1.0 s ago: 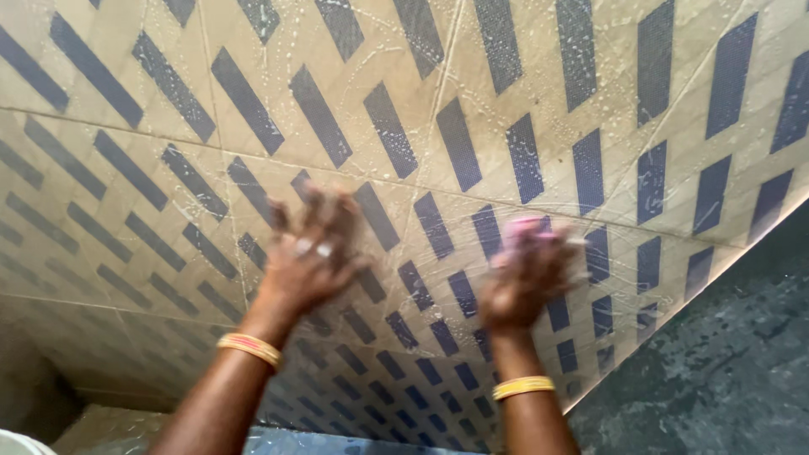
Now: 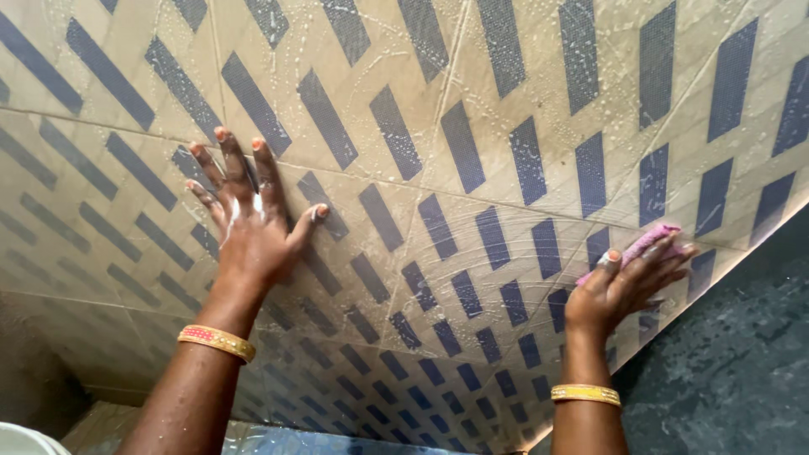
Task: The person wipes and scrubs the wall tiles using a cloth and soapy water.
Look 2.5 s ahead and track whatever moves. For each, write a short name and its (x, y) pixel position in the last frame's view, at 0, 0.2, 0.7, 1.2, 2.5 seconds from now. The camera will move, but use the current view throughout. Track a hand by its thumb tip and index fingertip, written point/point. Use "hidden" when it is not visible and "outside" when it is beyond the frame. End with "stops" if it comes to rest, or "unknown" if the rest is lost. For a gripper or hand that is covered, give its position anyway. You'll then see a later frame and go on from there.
pink cloth: (638, 249) (588, 234) (561, 220) (525, 240) (543, 227)
left hand: (331, 205)/(258, 140) (372, 217)/(305, 162) (368, 240)/(335, 169) (395, 238)/(344, 185) (351, 240)/(332, 173)
right hand: (614, 248)/(668, 230) (552, 243)/(604, 224) (534, 243)/(562, 214) (495, 257)/(523, 233) (523, 244)/(541, 216)

